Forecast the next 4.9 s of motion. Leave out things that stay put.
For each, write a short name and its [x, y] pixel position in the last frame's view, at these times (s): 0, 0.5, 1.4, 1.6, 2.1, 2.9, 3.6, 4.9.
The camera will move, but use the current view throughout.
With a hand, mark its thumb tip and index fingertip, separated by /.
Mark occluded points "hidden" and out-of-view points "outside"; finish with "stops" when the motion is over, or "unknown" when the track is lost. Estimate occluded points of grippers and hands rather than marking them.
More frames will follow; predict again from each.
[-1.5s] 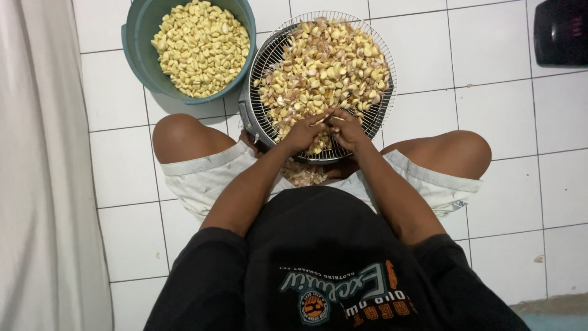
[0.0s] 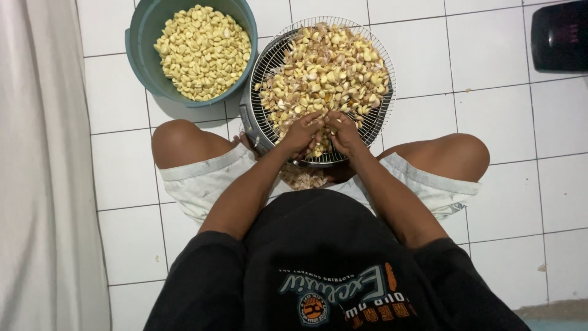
small paring knife: [312, 123] hidden hidden [303, 134] [217, 76] [268, 101] [314, 122] [311, 116]
handful of peeled garlic cloves: [334, 129] [332, 130] [337, 123] [310, 128] hidden hidden hidden hidden
left hand: [319, 122]/[319, 113] [316, 120]/[320, 113] [312, 131]/[312, 133] [308, 114]/[310, 118] [203, 63]/[211, 71] [315, 120]/[318, 110] [322, 123]/[320, 107] [316, 117]/[317, 107]
right hand: [324, 119]/[327, 114] [324, 116]/[325, 117] [341, 105]/[328, 106] [322, 109]/[315, 102] [312, 140]/[308, 132] [328, 115]/[325, 108] [324, 113]/[326, 112] [321, 118]/[319, 114]

